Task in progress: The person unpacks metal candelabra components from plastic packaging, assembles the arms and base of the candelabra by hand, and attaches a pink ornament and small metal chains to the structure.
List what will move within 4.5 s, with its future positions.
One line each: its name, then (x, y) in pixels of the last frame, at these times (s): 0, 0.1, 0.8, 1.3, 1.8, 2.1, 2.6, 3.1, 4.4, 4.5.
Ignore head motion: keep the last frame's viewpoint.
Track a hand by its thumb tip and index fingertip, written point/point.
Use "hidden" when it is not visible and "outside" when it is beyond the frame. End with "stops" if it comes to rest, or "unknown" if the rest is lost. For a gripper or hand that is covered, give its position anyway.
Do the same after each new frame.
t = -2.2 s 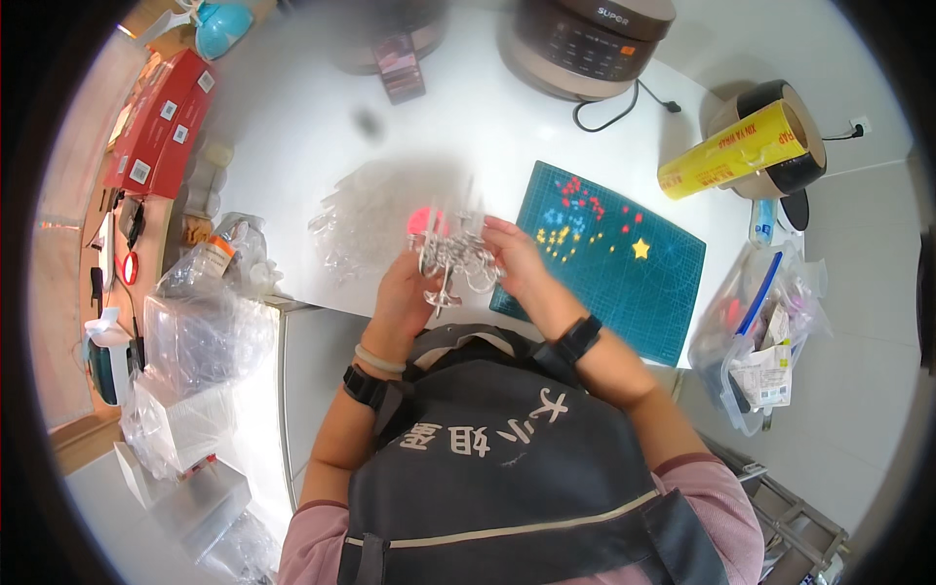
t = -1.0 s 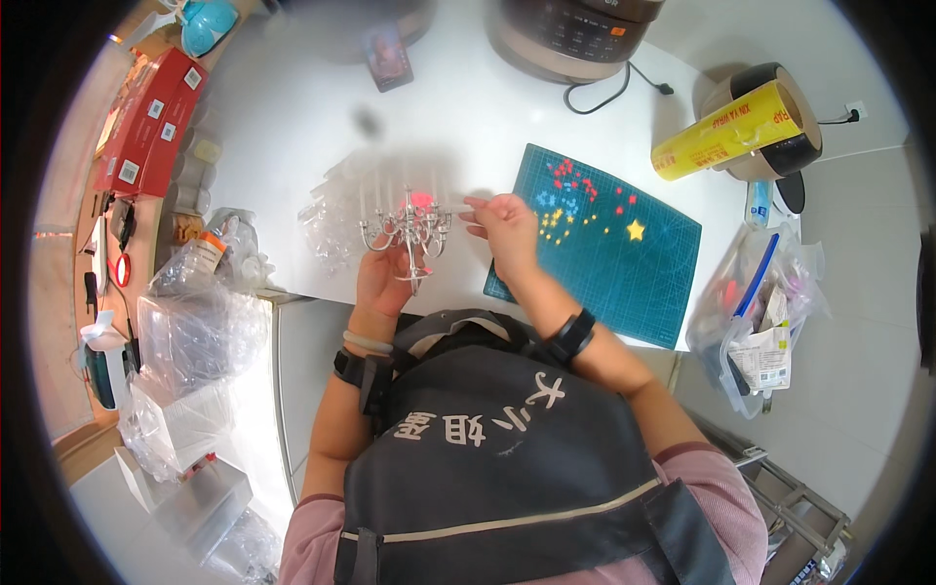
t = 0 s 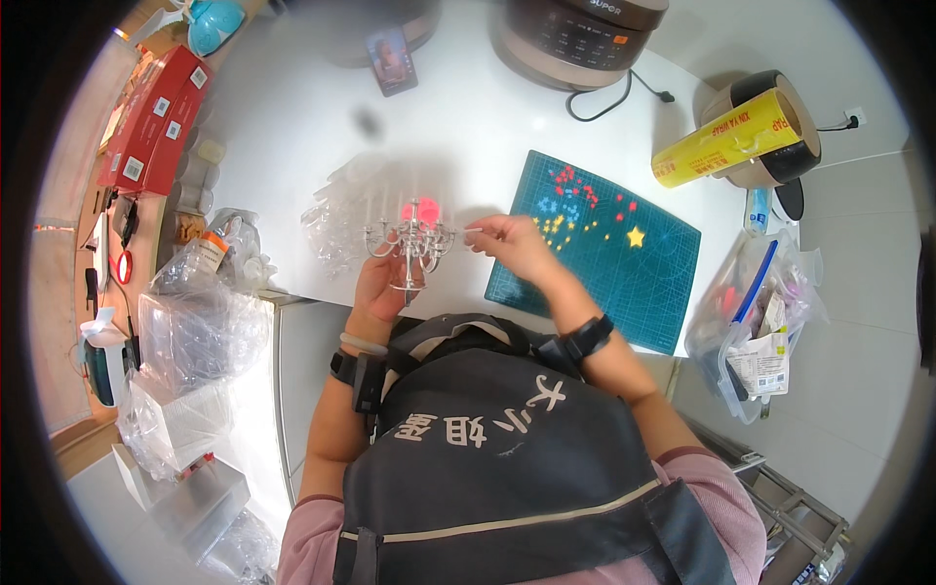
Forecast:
silver miniature candelabra: (411, 243) (410, 244) (425, 250) (430, 253) (436, 258) (431, 256) (432, 255) (429, 252) (440, 271) (440, 271)
thin white miniature candle: (475, 231) (476, 237) (473, 247) (478, 253) (478, 254) (480, 258) (485, 258) (484, 251) hidden hidden
left hand: (390, 232)/(411, 230) (389, 235)/(412, 232) (404, 243)/(421, 238) (406, 249)/(430, 242) (410, 250)/(432, 245) (406, 250)/(428, 245) (408, 248)/(431, 247) (407, 246)/(429, 242) (417, 249)/(431, 250) (420, 249)/(433, 250)
right hand: (469, 241)/(466, 230) (470, 246)/(468, 235) (474, 254)/(476, 244) (477, 260)/(486, 253) (483, 266)/(494, 262) (480, 263)/(484, 258) (477, 267)/(482, 255) (483, 260)/(478, 245) (522, 267)/(523, 265) (523, 267)/(524, 265)

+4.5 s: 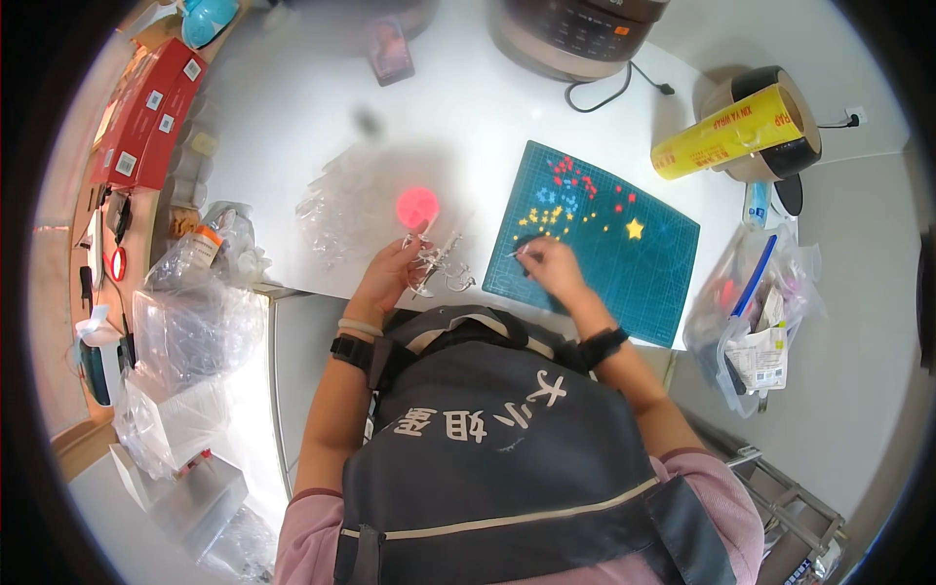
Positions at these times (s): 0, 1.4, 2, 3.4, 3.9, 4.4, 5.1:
silver miniature candelabra: (437, 262) (461, 271) (466, 295) (471, 300) (435, 282) (443, 259) (423, 227)
left hand: (417, 239)/(430, 240) (442, 267)/(451, 238) (456, 296)/(462, 272) (461, 305)/(462, 291) (407, 245)/(420, 250) (426, 224)/(454, 234) (401, 225)/(399, 218)
right hand: (521, 258)/(523, 255) (496, 260)/(492, 242) (493, 287)/(489, 275) (494, 299)/(488, 287) (562, 219)/(569, 160) (485, 263)/(472, 247) (522, 198)/(508, 196)

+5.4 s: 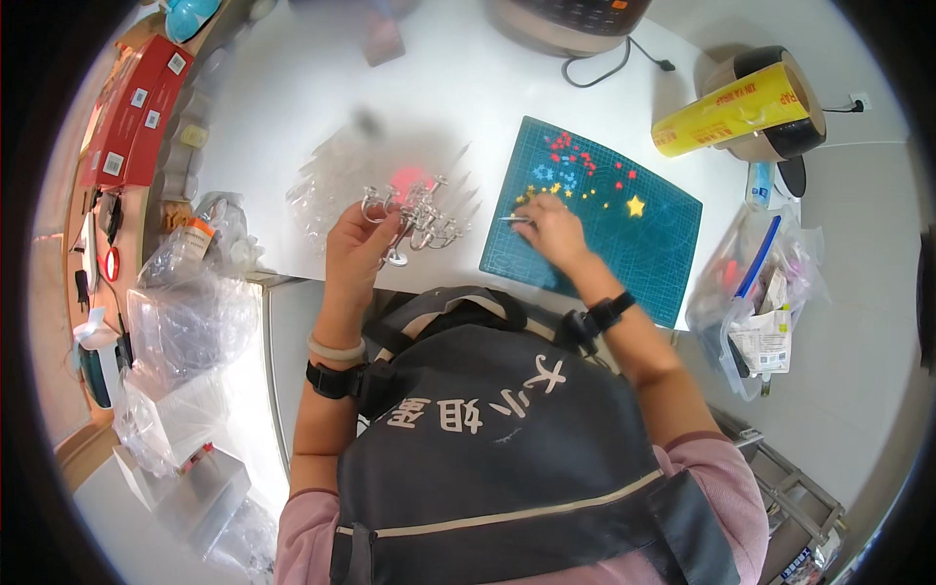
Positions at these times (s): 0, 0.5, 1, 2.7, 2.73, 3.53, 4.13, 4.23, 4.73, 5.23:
silver miniature candelabra: (420, 218) (423, 225) (459, 236) (458, 254) (458, 254) (462, 264) (462, 274) (462, 278) stops
left hand: (392, 216)/(389, 209) (398, 216)/(400, 204) (440, 237)/(440, 223) (438, 256)/(442, 234) (438, 256)/(442, 235) (446, 271)/(450, 251) (443, 280)/(440, 265) (441, 279)/(444, 266) (442, 283)/(445, 270) (447, 289)/(452, 277)
right hand: (520, 225)/(523, 218) (534, 205)/(534, 194) (491, 224)/(488, 208) (498, 249)/(486, 234) (497, 249)/(485, 233) (511, 270)/(480, 241) (502, 279)/(502, 268) (503, 283)/(500, 273) (494, 283)/(495, 272) (509, 286)/(488, 280)

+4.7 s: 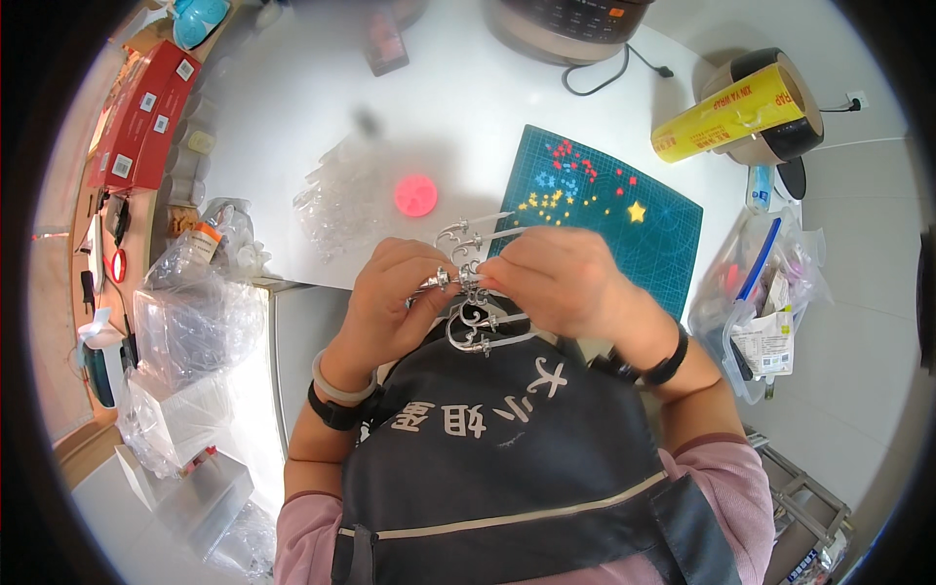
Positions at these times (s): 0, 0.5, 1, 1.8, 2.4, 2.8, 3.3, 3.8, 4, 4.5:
silver miniature candelabra: (465, 282) (467, 285) (465, 279) (435, 268) (432, 265) (445, 258) (452, 257) (458, 261) stops
thin white miniature candle: hidden hidden hidden hidden (533, 236) (551, 181) (478, 218) hidden hidden hidden
left hand: (445, 285)/(448, 272) (450, 291)/(456, 279) (445, 284)/(447, 272) (415, 264)/(408, 247) (395, 242)/(406, 235) (414, 241)/(425, 228) (422, 242)/(433, 222) (438, 254)/(444, 236) (438, 253)/(444, 239) (444, 261)/(448, 246)
right hand: (496, 285)/(497, 273) (510, 288)/(490, 281) (499, 281)/(492, 263) (519, 208)/(522, 168) (538, 241)/(537, 234) (545, 189)/(542, 175) (483, 234)/(480, 220) (490, 244)/(474, 222) (496, 246)/(482, 224) (495, 258)/(493, 250)

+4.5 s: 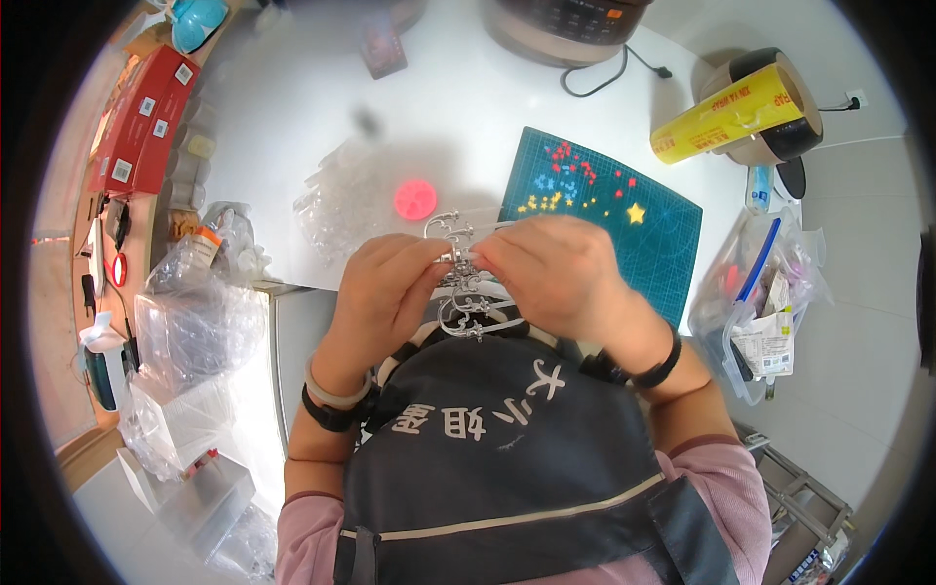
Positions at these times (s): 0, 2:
silver miniature candelabra: (459, 269) (470, 295)
left hand: (443, 266)/(447, 251) (456, 289)/(457, 278)
right hand: (494, 263)/(491, 255) (497, 286)/(498, 277)

